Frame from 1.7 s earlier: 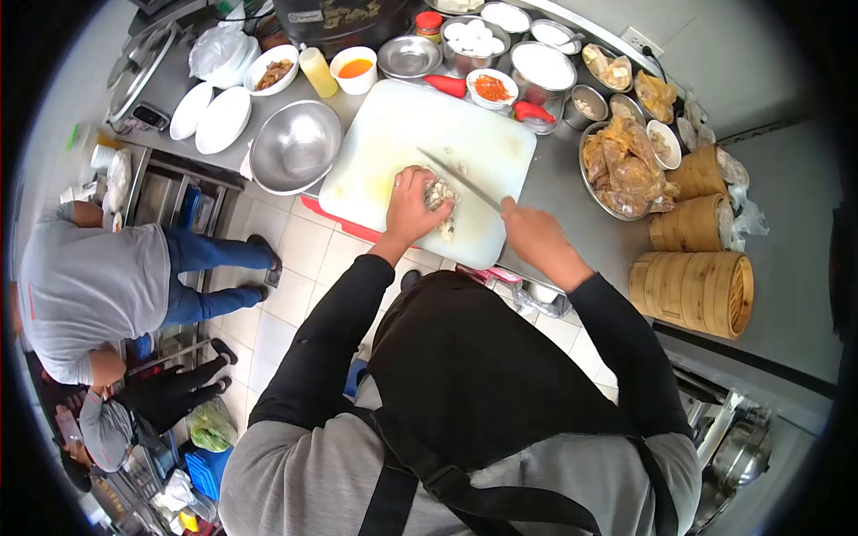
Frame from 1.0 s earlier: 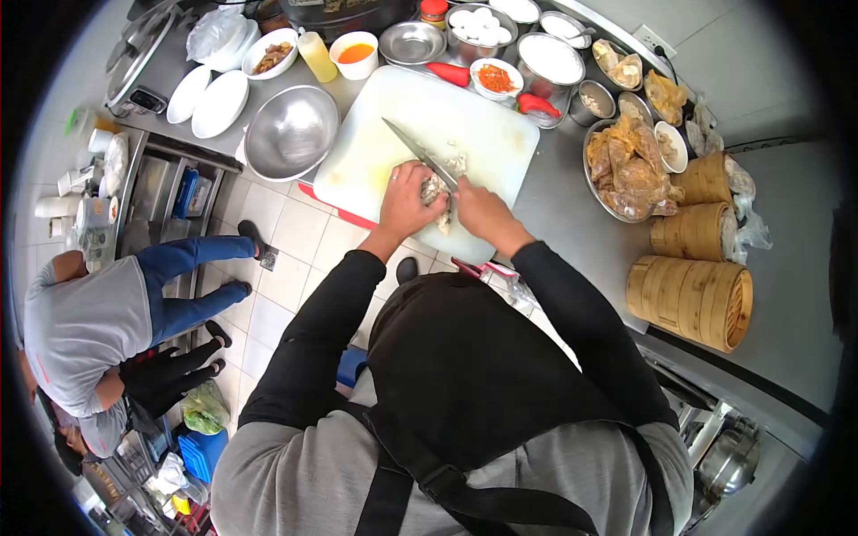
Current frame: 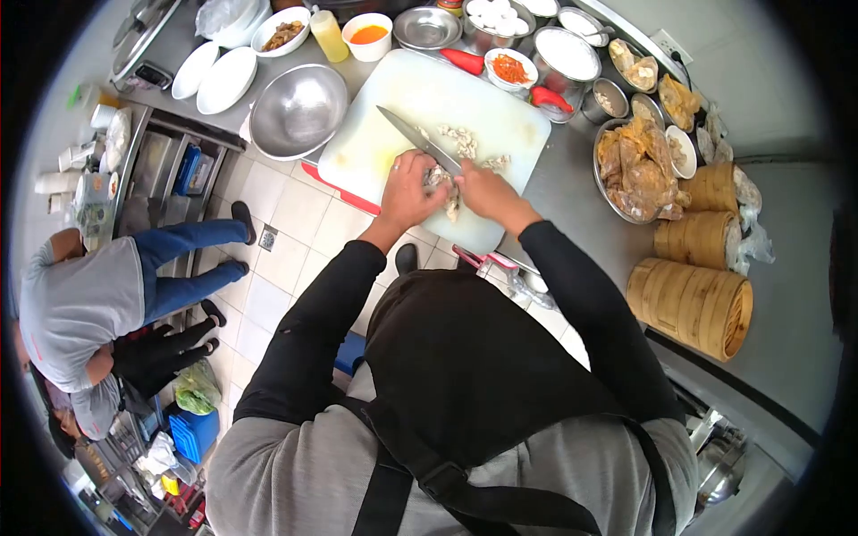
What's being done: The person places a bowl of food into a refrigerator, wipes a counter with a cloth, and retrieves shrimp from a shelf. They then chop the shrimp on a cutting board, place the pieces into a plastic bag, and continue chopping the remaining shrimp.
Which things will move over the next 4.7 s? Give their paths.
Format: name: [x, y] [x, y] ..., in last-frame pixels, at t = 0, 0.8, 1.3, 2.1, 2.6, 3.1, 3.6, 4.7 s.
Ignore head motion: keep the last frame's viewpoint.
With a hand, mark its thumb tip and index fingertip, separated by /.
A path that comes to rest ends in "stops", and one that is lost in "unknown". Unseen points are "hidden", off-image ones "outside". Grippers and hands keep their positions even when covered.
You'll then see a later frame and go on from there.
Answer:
chef's knife with yellow handle: [432, 150] [438, 156] [434, 152] [458, 154] [430, 153] [427, 160] [432, 165] [437, 156]
pile of shrimp pieces: [440, 176] [447, 159] [441, 160] [443, 157] [444, 152] [450, 149] stops
left hand: [445, 189]/[434, 169] [436, 189]/[427, 166] [435, 188]/[426, 166] [438, 189]/[430, 170] [436, 187]/[432, 173] [430, 186]/[425, 174] [426, 178]/[414, 163] [422, 175]/[418, 167]
right hand: [463, 179]/[469, 176] [466, 182]/[471, 176] [459, 178]/[468, 172] [488, 179]/[496, 169] [452, 179]/[457, 173] [451, 189]/[457, 184] [458, 196]/[466, 190] [464, 180]/[472, 178]

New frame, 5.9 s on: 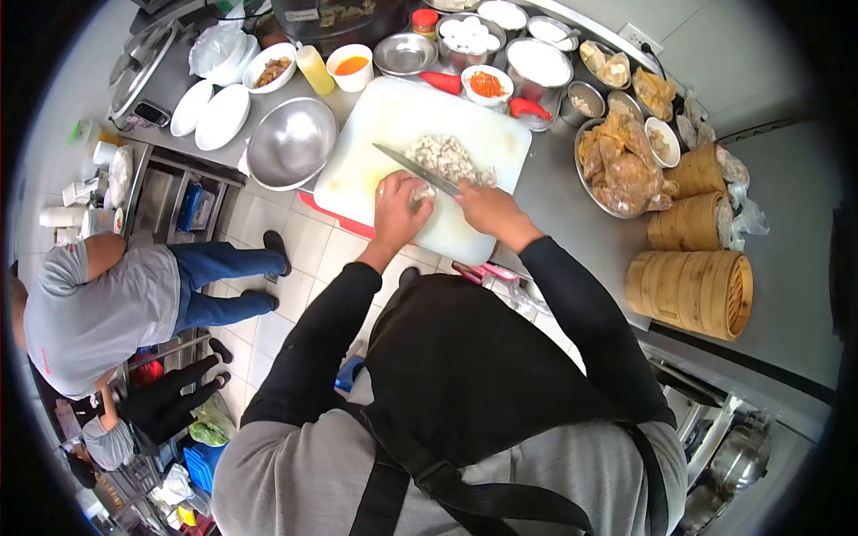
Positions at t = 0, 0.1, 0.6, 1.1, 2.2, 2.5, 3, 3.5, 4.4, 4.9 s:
chef's knife with yellow handle: [429, 176] [447, 189] [448, 204] [420, 189] [433, 211] [440, 215] [421, 210] [471, 196] [476, 182] [510, 150]
left hand: [429, 196]/[421, 187] [426, 199]/[418, 191] [412, 195]/[410, 189] [409, 200]/[405, 191] [407, 211]/[402, 205] [404, 210]/[400, 204] [399, 214]/[397, 207] [480, 243]/[485, 187] [430, 181]/[402, 146] [509, 226]/[520, 213]
right hand: [465, 200]/[467, 191] [484, 216]/[490, 207] [482, 231]/[489, 223] [450, 216]/[449, 206] [461, 238]/[465, 228] [473, 239]/[476, 224] [450, 241]/[458, 233] [510, 214]/[515, 197] [502, 215]/[502, 199] [545, 197]/[545, 182]

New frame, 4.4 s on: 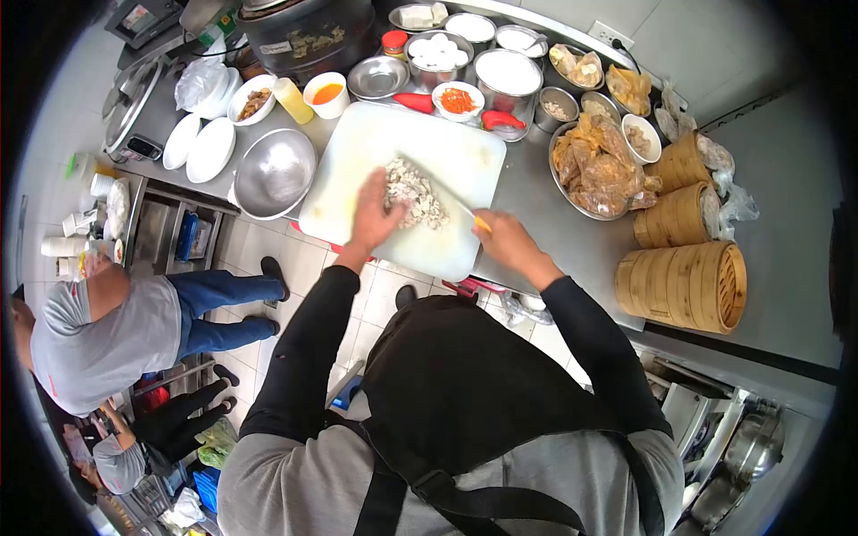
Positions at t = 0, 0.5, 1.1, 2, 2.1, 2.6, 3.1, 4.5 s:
chef's knife with yellow handle: [453, 198] [483, 164] [449, 207] [438, 155] [438, 155] [438, 155] [438, 155] hidden
left hand: [406, 202]/[378, 170] [486, 239]/[495, 226] [404, 201]/[404, 194] [329, 270]/[316, 253] [291, 307]/[299, 295] [255, 373]/[254, 370] [263, 398]/[250, 395] [213, 436]/[216, 442]
right hand: [477, 229]/[477, 214] [518, 208]/[517, 193] [469, 253]/[473, 232] [464, 210]/[471, 205] [443, 238]/[451, 235] [298, 320]/[300, 314] [258, 263]/[272, 272] [164, 437]/[165, 433]

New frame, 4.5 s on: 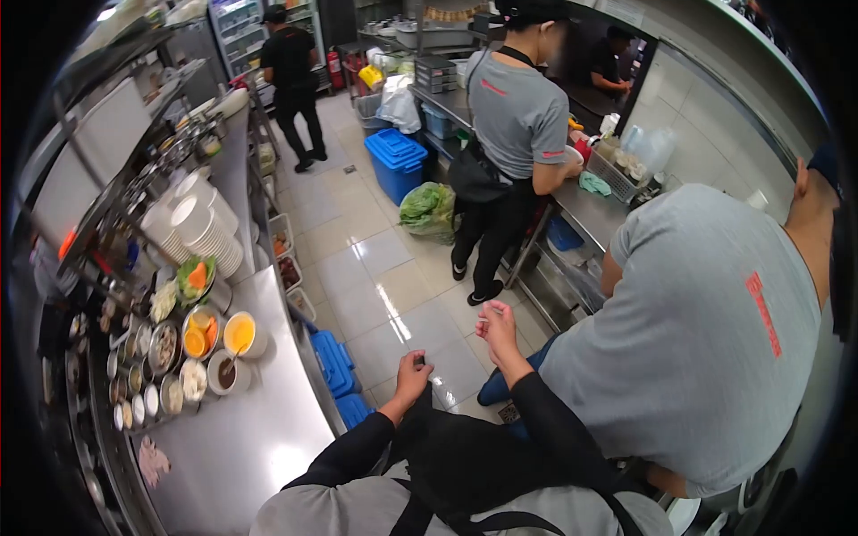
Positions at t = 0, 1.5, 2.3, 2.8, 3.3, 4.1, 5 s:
clear plastic bag: hidden [653, 147] [656, 141] [661, 134] [663, 125] [666, 137] [675, 120]
left hand: [431, 366]/[422, 351] [402, 250]/[389, 234] [417, 235]/[406, 220] [413, 237]/[399, 230] [421, 233]/[405, 223] [424, 241]/[408, 230] [421, 233]/[409, 224]
right hand: [483, 306]/[487, 303] [674, 133]/[678, 139] [670, 129]/[672, 128] [679, 113]/[683, 119] [687, 100]/[693, 106] [663, 143]/[667, 146] [697, 94]/[701, 100]

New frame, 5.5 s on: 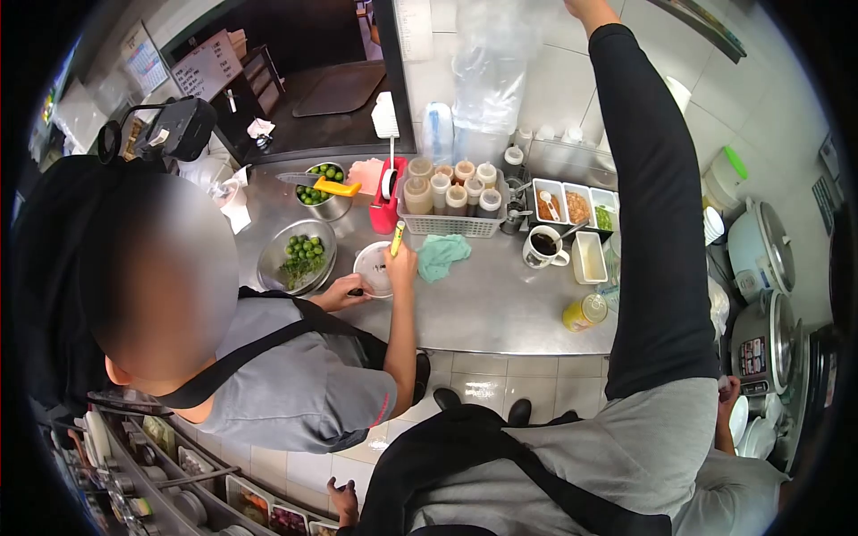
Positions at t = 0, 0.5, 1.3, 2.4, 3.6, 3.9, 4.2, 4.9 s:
clear plastic bag: [499, 54] [527, 237] outside outside hidden outside hidden outside

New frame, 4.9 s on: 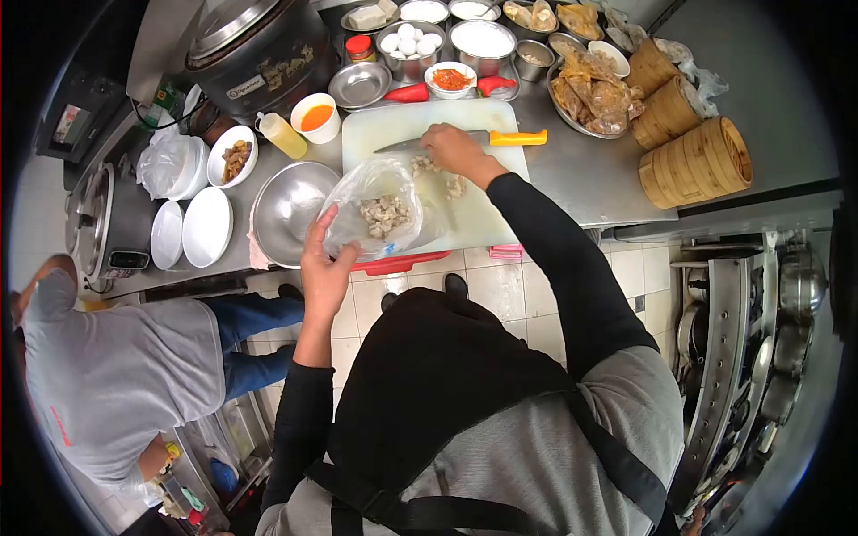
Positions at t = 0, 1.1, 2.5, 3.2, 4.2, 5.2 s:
chef's knife with yellow handle: [472, 137] [472, 137] [472, 137] [465, 135] [544, 224] [464, 198]
pile of shrimp pieces: [385, 213] [383, 215] hidden [362, 179] [379, 167] hidden
clear plastic bag: [377, 206] [385, 207] [403, 308] [356, 134] stops
left hand: [353, 246]/[338, 207] [365, 244]/[349, 197] [294, 350]/[300, 221] [330, 110]/[344, 67] [429, 228]/[403, 187] [418, 194]/[395, 145]
right hand: [431, 153]/[426, 148] [440, 143]/[448, 148] [428, 276]/[393, 227] [496, 155]/[493, 132] [566, 254]/[558, 257] [493, 217]/[490, 230]

